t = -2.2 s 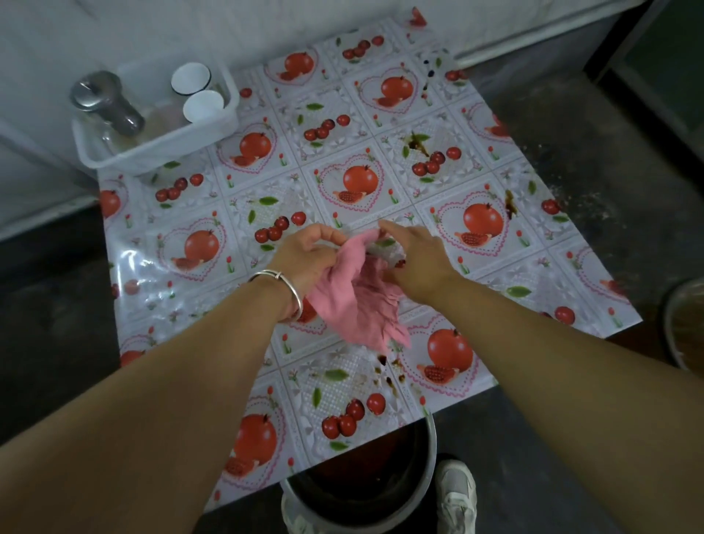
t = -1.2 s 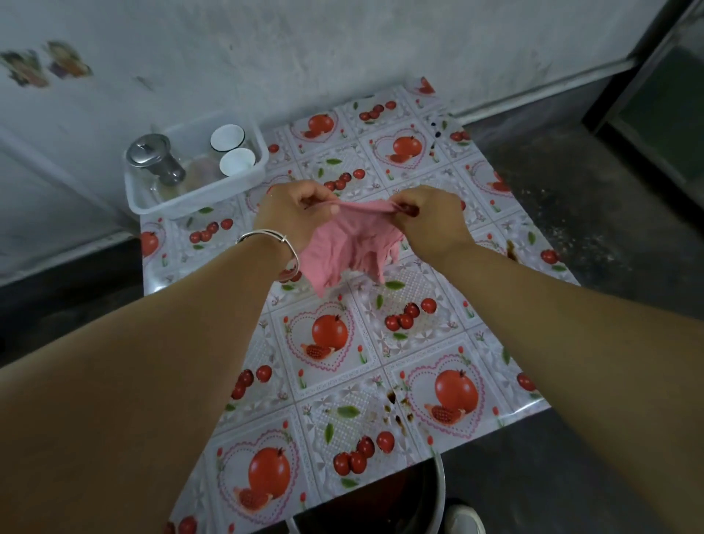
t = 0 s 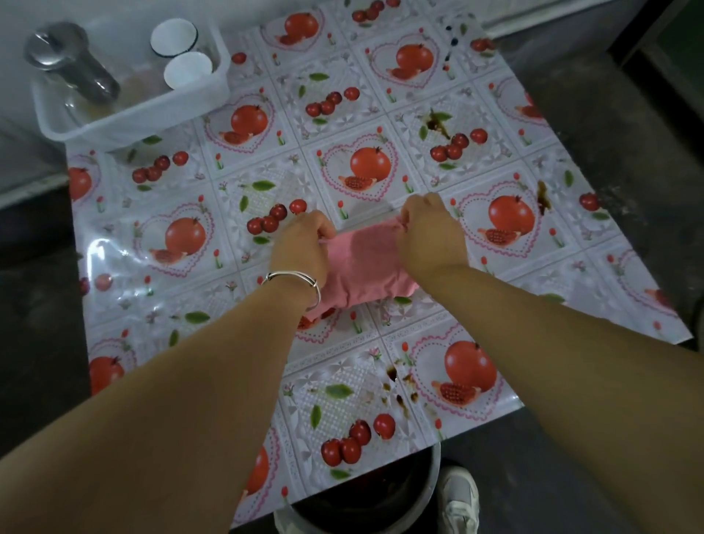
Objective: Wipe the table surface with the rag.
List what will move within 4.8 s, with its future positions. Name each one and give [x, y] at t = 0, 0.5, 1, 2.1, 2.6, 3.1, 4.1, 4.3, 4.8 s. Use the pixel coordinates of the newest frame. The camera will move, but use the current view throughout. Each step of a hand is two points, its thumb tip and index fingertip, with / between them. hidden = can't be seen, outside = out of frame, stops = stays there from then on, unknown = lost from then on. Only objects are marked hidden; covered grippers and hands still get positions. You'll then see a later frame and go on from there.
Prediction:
pink rag: [363, 264] [376, 258] [410, 311] [437, 359] [485, 344] [385, 365] [560, 265] [554, 251] [526, 183]
left hand: [309, 242]/[328, 234] [310, 267]/[301, 248] [328, 320]/[327, 287] [328, 328]/[345, 302] [343, 329]/[352, 306] [345, 332]/[350, 307] [460, 284]/[453, 259] [460, 265]/[455, 247] [437, 229]/[431, 211]
right hand: [418, 223]/[409, 209] [312, 245]/[353, 215] [366, 338]/[368, 277] [378, 367]/[398, 325] [434, 357]/[456, 316] [346, 417]/[356, 370] [503, 285]/[521, 245] [509, 277]/[515, 236] [474, 197]/[492, 166]

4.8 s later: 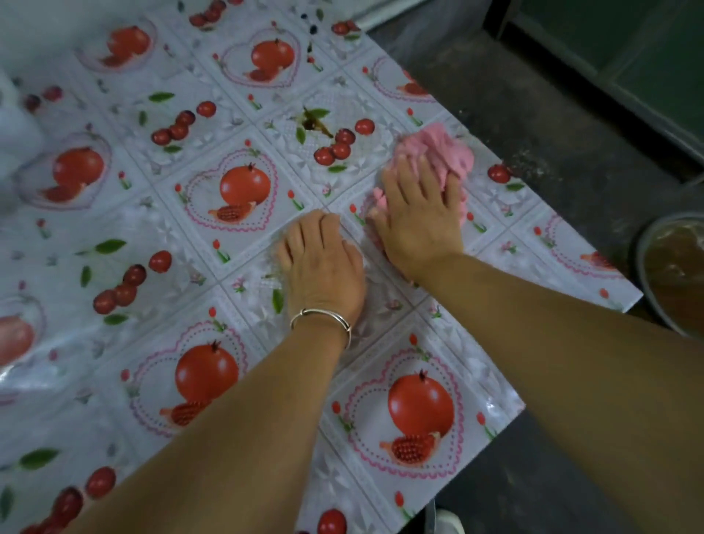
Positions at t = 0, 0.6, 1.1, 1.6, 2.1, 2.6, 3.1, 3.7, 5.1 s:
pink rag: [427, 167] [397, 142] [358, 133] [310, 91] [299, 83] [309, 85] [321, 95] [337, 60] [282, 44]
left hand: [342, 245]/[332, 225] [343, 244]/[333, 221] [301, 195]/[297, 185] [290, 182]/[275, 157] [289, 177]/[265, 155] [285, 187]/[256, 160] [268, 171]/[257, 151] [275, 84]/[255, 71] [259, 93]/[230, 58]
right hand: [375, 197]/[387, 157] [349, 179]/[358, 136] [317, 167]/[322, 124] [277, 124]/[273, 88] [266, 119]/[258, 84] [275, 115]/[272, 86] [286, 121]/[285, 81] [298, 85]/[309, 42] [279, 74]/[262, 61]

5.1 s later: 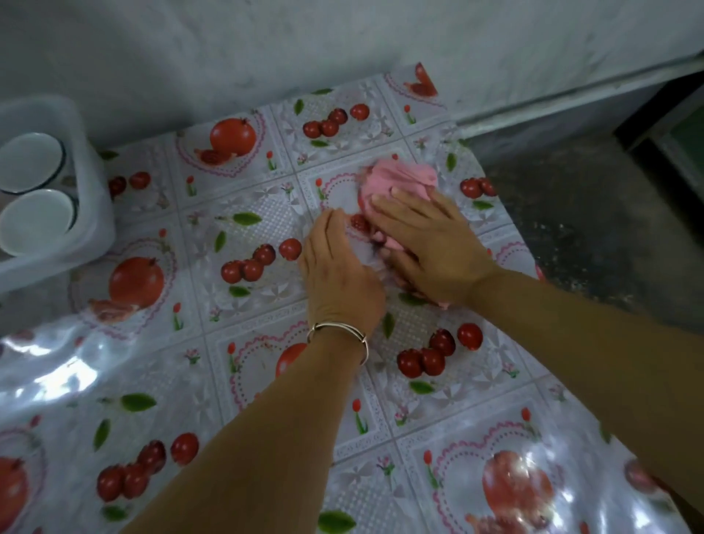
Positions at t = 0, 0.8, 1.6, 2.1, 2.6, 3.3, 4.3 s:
pink rag: [398, 204] [435, 224] [304, 338] [383, 389] [416, 523] outside outside
left hand: [355, 258]/[334, 205] [301, 328]/[300, 261] [238, 428]/[249, 371] [215, 516]/[239, 428] outside/[263, 490] outside outside
right hand: [385, 244]/[369, 206] [381, 245]/[406, 200] [273, 373]/[275, 317] [322, 434]/[343, 366] outside/[384, 482] outside/[454, 516] outside/[431, 531]

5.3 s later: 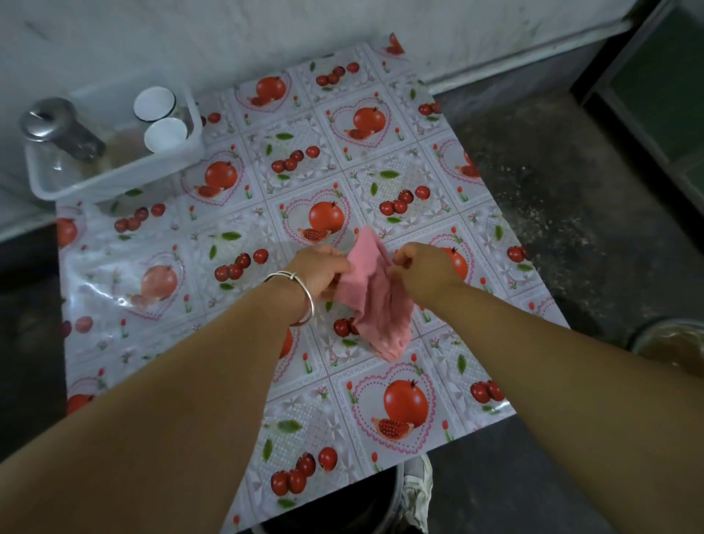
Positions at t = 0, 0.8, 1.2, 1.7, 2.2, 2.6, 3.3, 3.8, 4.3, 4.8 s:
pink rag: [375, 293] [392, 286] [391, 269] [369, 242] [358, 242] [358, 234] [395, 248] [393, 243] [395, 238] [399, 236]
left hand: [351, 269]/[347, 265] [381, 270]/[384, 244] [384, 247]/[384, 240] [371, 190]/[365, 185] [361, 219]/[384, 185] [347, 241]/[349, 203] [349, 253]/[383, 192] [351, 246]/[363, 234] [360, 251]/[378, 242] [368, 249]/[380, 227]
right hand: [389, 265]/[393, 262] [382, 257]/[386, 252] [390, 230]/[401, 229] [417, 174]/[404, 181] [395, 182]/[361, 166] [386, 193]/[362, 183] [426, 202]/[401, 206] [441, 188]/[412, 187] [434, 182]/[404, 172] [431, 184]/[405, 175]

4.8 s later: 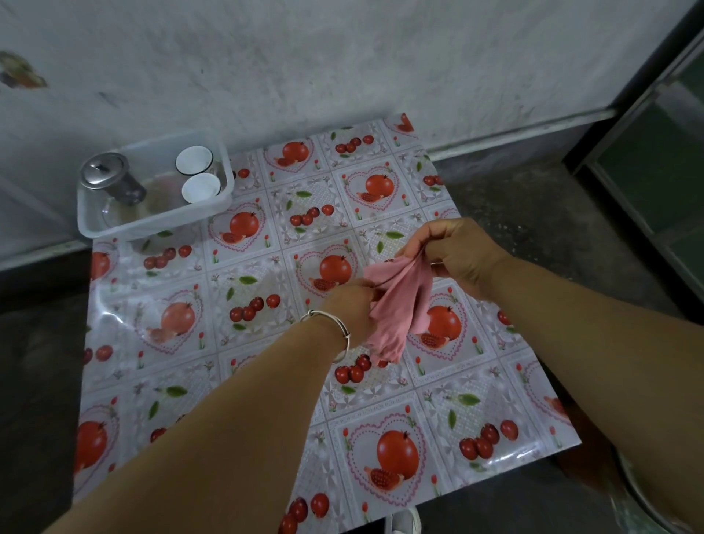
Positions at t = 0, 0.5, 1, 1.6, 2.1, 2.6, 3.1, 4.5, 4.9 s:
pink rag: [399, 301] [396, 300] [399, 302] [397, 296] [349, 236] [351, 341] [343, 330] [302, 280] [354, 239]
left hand: [372, 309]/[384, 288] [364, 310]/[361, 299] [359, 317]/[373, 297] [359, 298]/[375, 281] [300, 202]/[314, 196] [317, 357]/[331, 357] [307, 336]/[316, 311] [271, 281]/[273, 276] [282, 254]/[286, 242]
right hand: [429, 259]/[408, 253] [427, 256]/[407, 253] [428, 255]/[411, 252] [441, 249]/[417, 243] [425, 198]/[401, 187] [407, 353]/[382, 355] [379, 314]/[384, 307] [276, 277]/[282, 254] [340, 226]/[355, 204]

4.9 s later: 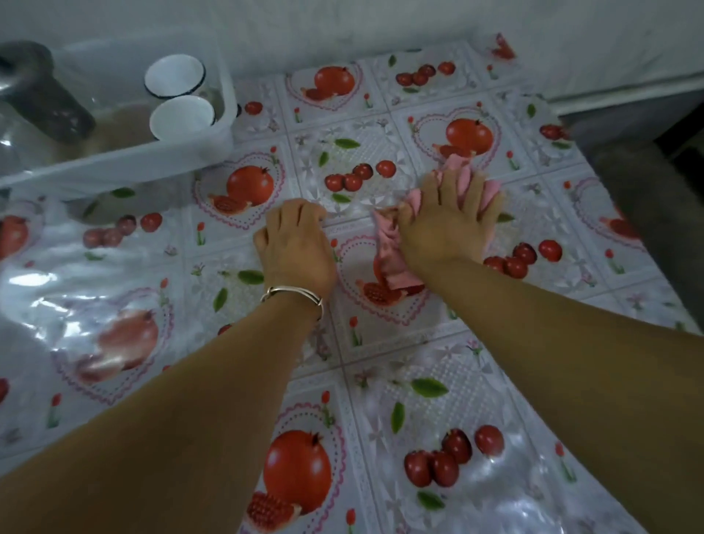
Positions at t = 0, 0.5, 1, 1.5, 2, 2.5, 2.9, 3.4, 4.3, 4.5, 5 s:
pink rag: [429, 220] [443, 171] [373, 163] [333, 150] [329, 149] [364, 163] [407, 172] [271, 219] [218, 244] [266, 223] [243, 234]
left hand: [311, 237]/[318, 217] [319, 199]/[324, 176] [318, 192]/[316, 164] [327, 175]/[316, 169] [330, 174]/[307, 157] [321, 179]/[310, 162] [274, 213]/[276, 174] [166, 268]/[156, 247] [145, 292]/[152, 258] [159, 289]/[158, 276] [144, 311]/[130, 279]
right hand: [411, 196]/[434, 162] [423, 152]/[439, 120] [356, 148]/[349, 112] [303, 144]/[295, 109] [302, 142]/[290, 116] [341, 152]/[346, 119] [385, 160]/[408, 128] [247, 210]/[261, 171] [186, 237]/[190, 196] [240, 215]/[257, 177] [205, 227]/[227, 188]

